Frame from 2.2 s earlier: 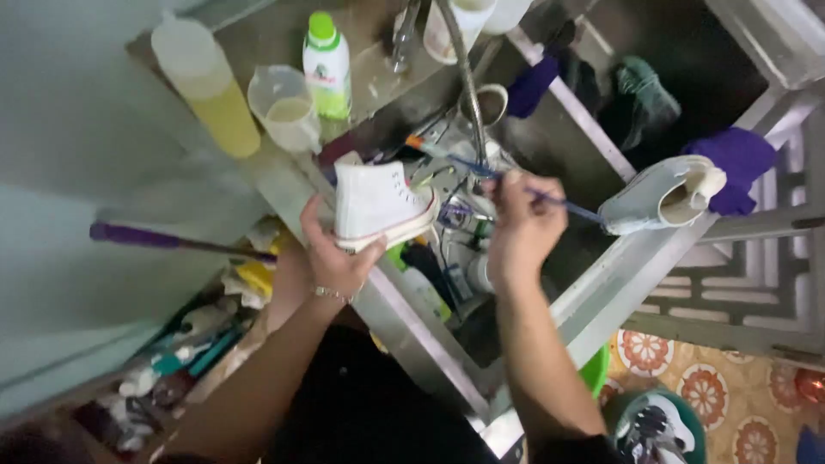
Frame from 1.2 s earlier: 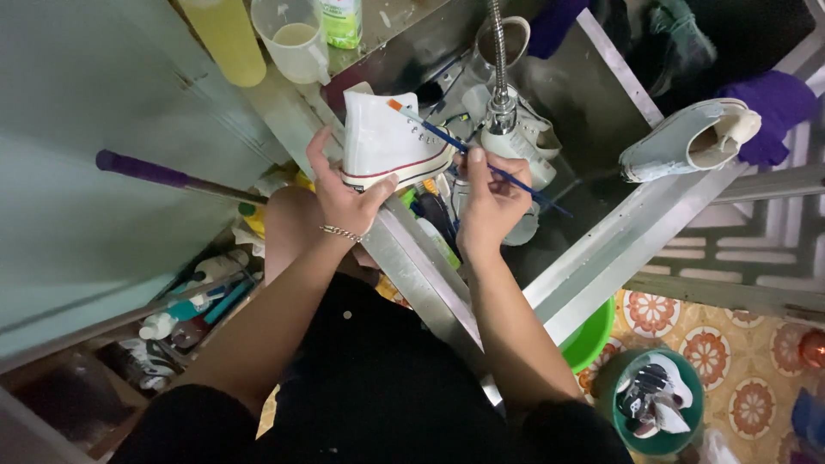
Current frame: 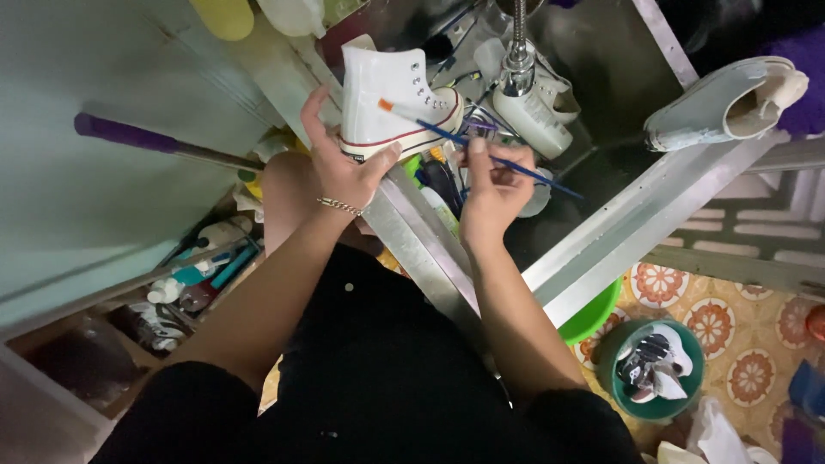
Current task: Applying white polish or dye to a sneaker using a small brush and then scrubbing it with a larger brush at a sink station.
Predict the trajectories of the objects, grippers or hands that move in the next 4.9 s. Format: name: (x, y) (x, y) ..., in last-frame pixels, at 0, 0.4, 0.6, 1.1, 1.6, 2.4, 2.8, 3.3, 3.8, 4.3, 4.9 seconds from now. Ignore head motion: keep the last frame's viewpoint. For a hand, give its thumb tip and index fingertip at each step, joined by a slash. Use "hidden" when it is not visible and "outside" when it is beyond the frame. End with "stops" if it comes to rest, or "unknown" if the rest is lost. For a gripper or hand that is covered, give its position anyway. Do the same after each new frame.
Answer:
white high-top sneaker: (389, 103) (390, 102) (390, 102) (395, 111) (396, 121) (390, 101) (388, 102) (388, 106) (398, 119) (410, 120) (417, 124)
small blue paintbrush: (480, 150) (488, 161) (506, 161) outside outside (490, 154) (485, 165) (491, 163) (505, 160) (508, 180) (535, 170)
left hand: (393, 145)/(331, 91) (402, 147)/(331, 93) (400, 148)/(330, 95) (402, 156)/(330, 103) (401, 164)/(334, 101) (399, 144)/(321, 91) (397, 145)/(320, 90) (406, 147)/(326, 87) (409, 162)/(347, 100) (415, 161)/(362, 100) (414, 163)/(370, 109)
right hand: (477, 143)/(491, 158) (483, 146)/(492, 161) (498, 148)/(507, 167) outside outside (491, 140)/(498, 153) (477, 149)/(488, 163) (478, 147)/(491, 167) (489, 144)/(498, 166) (485, 159)/(487, 181) (524, 149)/(525, 171)

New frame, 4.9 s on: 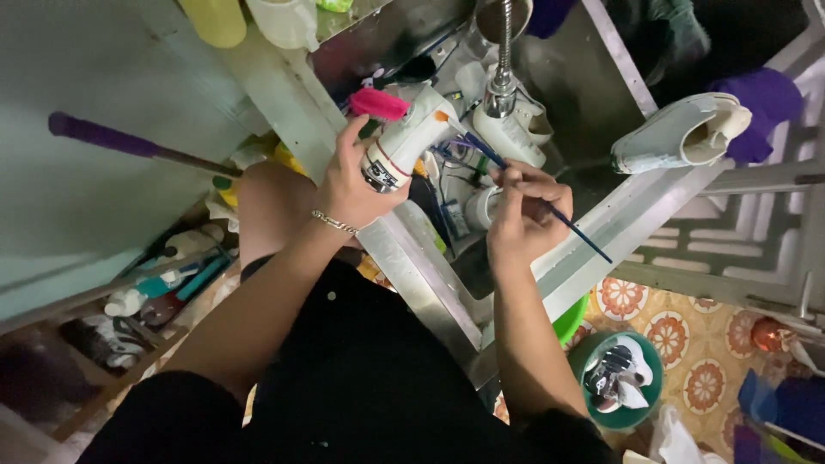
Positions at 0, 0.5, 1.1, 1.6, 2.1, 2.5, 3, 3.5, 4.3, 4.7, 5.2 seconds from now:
white high-top sneaker: (410, 139) (412, 134) (414, 121) (414, 127) (419, 133) stops
small blue paintbrush: (523, 187) (591, 169) hidden hidden (556, 200) (566, 207) (558, 203) (554, 207) (542, 221) (527, 231) (504, 250)
left hand: (406, 176)/(366, 123) (400, 173)/(380, 154) (401, 162)/(415, 171) (406, 176)/(411, 175) (403, 181)/(409, 177) (411, 186)/(417, 188) (411, 185)/(416, 185) (404, 184)/(416, 181) (399, 185)/(409, 181) stops
right hand: (514, 167)/(514, 187) (596, 157)/(600, 180) outside outside (556, 188)/(568, 202) (561, 188)/(570, 205) (548, 182)/(558, 200) (552, 194)/(562, 208) (541, 210)/(552, 223) (522, 221)/(527, 239) (497, 242)/(497, 263)

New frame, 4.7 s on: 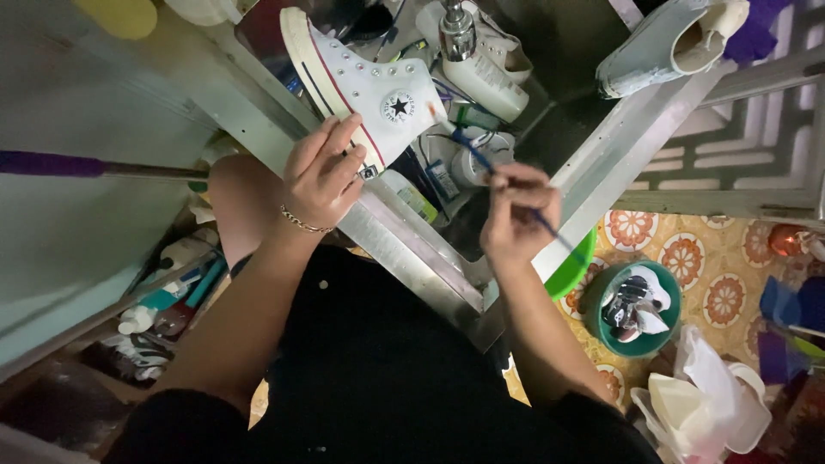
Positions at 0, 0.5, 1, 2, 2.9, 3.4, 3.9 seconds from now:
white high-top sneaker: (365, 95) (367, 93) (369, 95) (369, 92) (357, 118) stops
small blue paintbrush: (504, 183) (480, 209) (514, 192) (607, 8) (532, 115) (497, 165) (500, 212)
left hand: (357, 159)/(367, 150) (359, 151)/(367, 144) (357, 151)/(369, 147) (369, 151)/(376, 155) (355, 190)/(370, 192) (351, 195)/(365, 191) (347, 204)/(362, 192)
right hand: (497, 173)/(505, 192) (470, 201)/(475, 224) (506, 176)/(516, 197) (602, 2)/(614, 30) unknown

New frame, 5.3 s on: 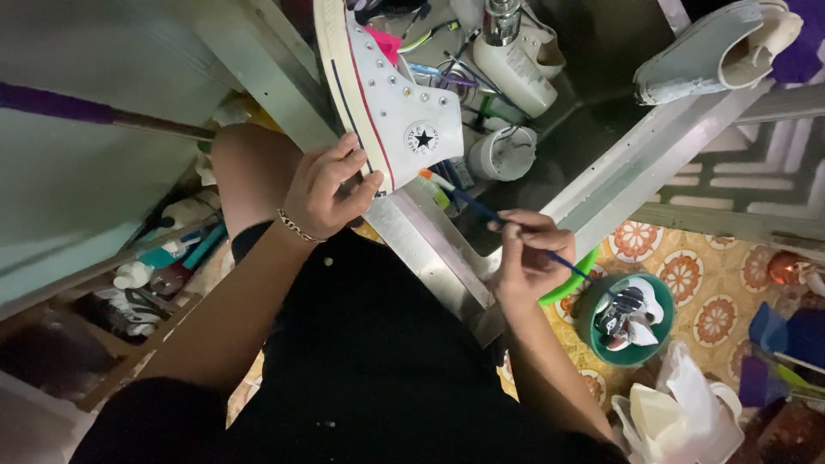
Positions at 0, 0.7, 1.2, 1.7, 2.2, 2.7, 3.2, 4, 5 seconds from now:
small blue paintbrush: (526, 240) (678, 33) (600, 49) (537, 63) (486, 73) (477, 86) (494, 84) (502, 93) (502, 123)
left hand: (371, 172)/(383, 178) (356, 178)/(354, 170) (342, 183)/(340, 177) (332, 166)/(338, 162) (330, 166)/(339, 159) (329, 165)/(338, 156) (336, 173)/(336, 162) stops
right hand: (511, 224)/(525, 242) (676, 15)/(687, 44) unknown

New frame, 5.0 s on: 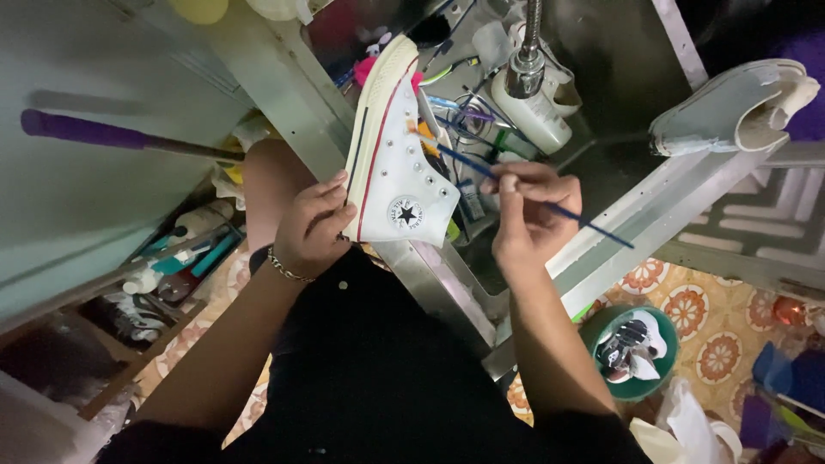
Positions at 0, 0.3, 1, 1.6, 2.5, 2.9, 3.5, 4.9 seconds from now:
white high-top sneaker: (394, 155) (395, 153) (400, 173) (402, 167) (401, 161) (402, 163) (399, 163) (406, 162)
small blue paintbrush: (520, 187) (525, 190) outside outside (517, 217) (509, 232) (519, 219) (666, 186)
left hand: (351, 210)/(358, 205) (354, 217)/(359, 205) (359, 230)/(357, 213) (356, 226)/(358, 214) (356, 211)/(368, 206) (357, 212)/(370, 208) (355, 210)/(370, 208) (365, 215)/(362, 203)
right hand: (509, 173)/(523, 194) (512, 174)/(534, 190) outside outside (506, 204)/(525, 219) (490, 219)/(509, 232) (511, 210)/(527, 228) (674, 164)/(693, 187)

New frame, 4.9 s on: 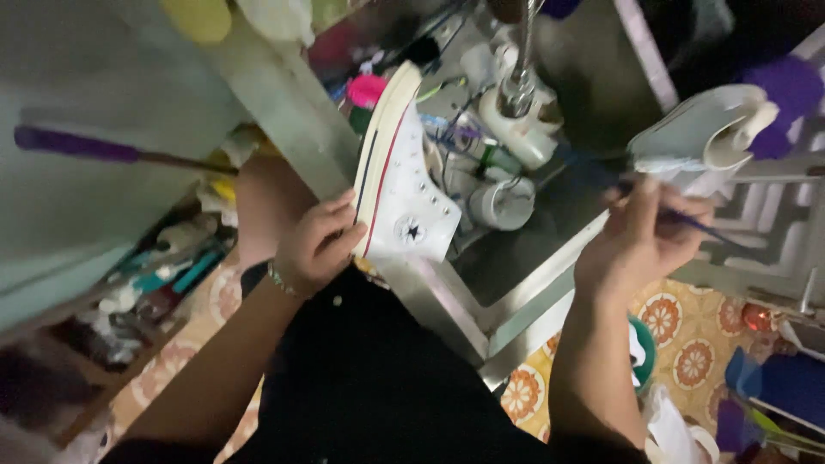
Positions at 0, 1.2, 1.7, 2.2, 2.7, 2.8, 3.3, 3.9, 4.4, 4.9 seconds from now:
small blue paintbrush: (644, 201) (600, 150) (526, 200) (547, 228) (539, 253) (557, 264) (526, 232) (528, 237) (515, 236) (571, 267)
right hand: (651, 181)/(668, 202) (624, 138)/(630, 171) (531, 188)/(540, 197) (549, 209)/(566, 225) (536, 234)/(553, 252) (550, 242)/(568, 262) (527, 215)/(542, 232) (520, 217)/(538, 232) (506, 219)/(525, 232) (572, 246)/(591, 264)

